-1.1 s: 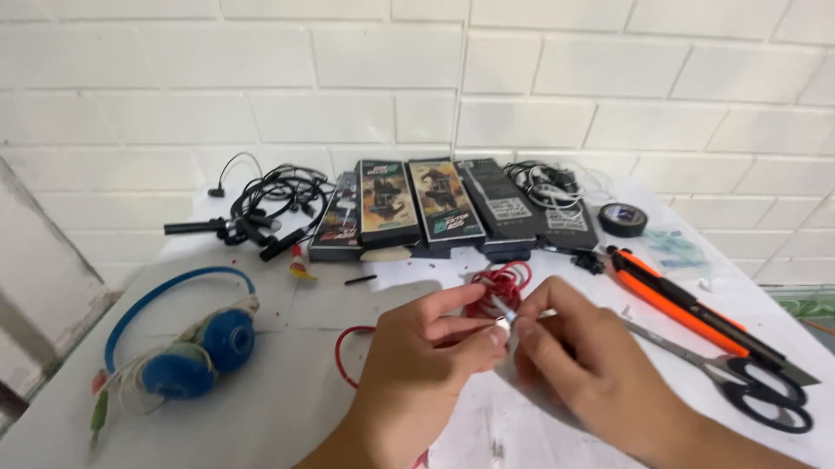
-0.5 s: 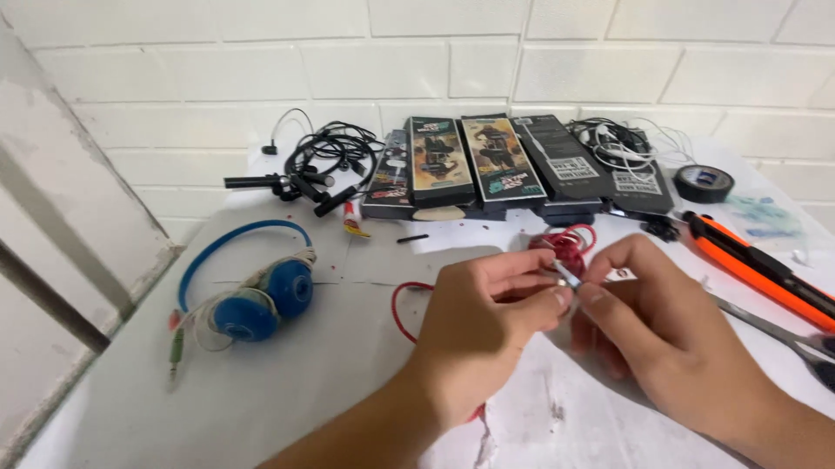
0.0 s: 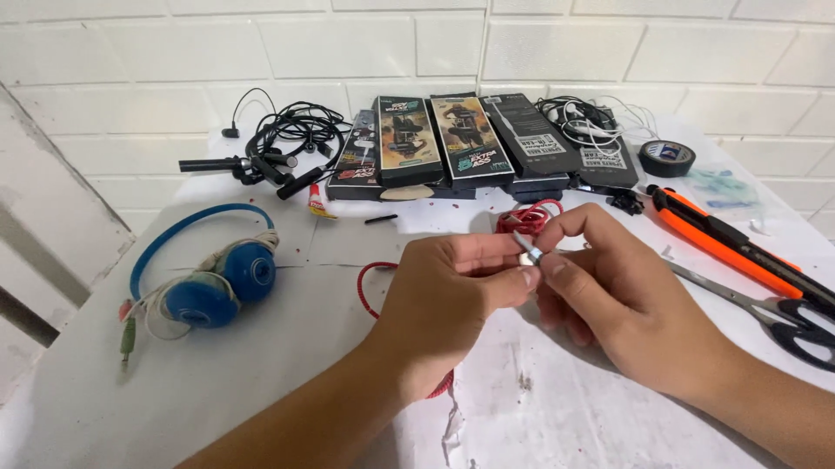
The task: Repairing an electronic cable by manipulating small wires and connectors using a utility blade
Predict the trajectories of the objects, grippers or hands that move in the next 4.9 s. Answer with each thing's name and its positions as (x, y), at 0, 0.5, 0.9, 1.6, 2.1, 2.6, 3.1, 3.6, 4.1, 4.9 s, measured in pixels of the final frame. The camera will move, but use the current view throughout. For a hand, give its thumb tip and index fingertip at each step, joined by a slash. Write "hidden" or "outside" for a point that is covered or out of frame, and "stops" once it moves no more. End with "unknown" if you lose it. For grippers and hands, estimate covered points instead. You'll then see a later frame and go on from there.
thin silver utility blade: (530, 248) (535, 251) (536, 250) (541, 262) (540, 268) (538, 270) (537, 258) (541, 260) (538, 262) (543, 255)
left hand: (538, 274)/(537, 244) (539, 274)/(538, 248) (534, 270)/(551, 254) (532, 272)/(542, 250) (525, 271)/(533, 244) (527, 268)/(519, 224) (532, 260)/(523, 212) (530, 265)/(521, 220) (533, 271)/(525, 214) (526, 267)/(512, 220)
right hand: (550, 260)/(539, 260) (554, 259)/(542, 259) (552, 259)/(542, 257) (561, 269)/(543, 269) (562, 286)/(541, 273) (560, 284)/(539, 273) (557, 273)/(538, 262) (557, 273)/(539, 270) (557, 279)/(536, 270) (561, 271)/(543, 265)

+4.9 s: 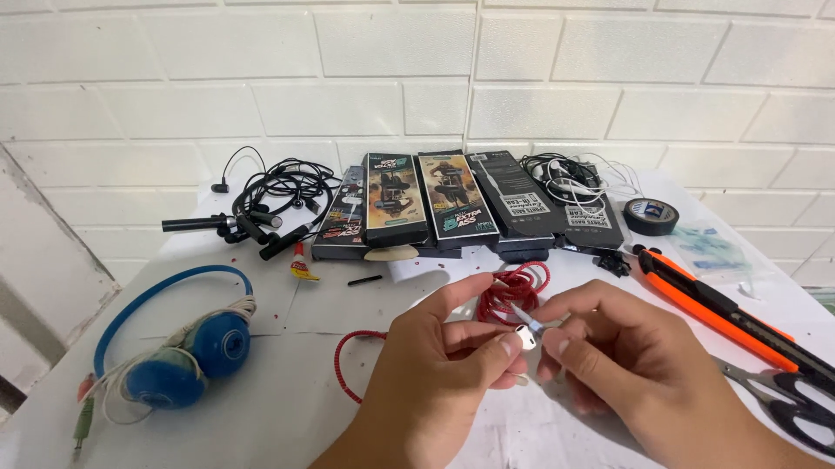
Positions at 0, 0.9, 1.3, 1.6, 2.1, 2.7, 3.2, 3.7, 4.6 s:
left hand: (514, 339)/(499, 283) (512, 335)/(501, 282) (510, 332)/(499, 282) (504, 333)/(499, 283) (511, 331)/(480, 277) (508, 328)/(457, 270) stops
right hand: (551, 341)/(532, 333) (549, 347)/(528, 337) (546, 355)/(530, 348) (548, 340)/(541, 346) (549, 348)/(558, 359) (554, 350)/(547, 350) (552, 354)/(543, 350) (547, 356)/(532, 346) (555, 347)/(540, 339)

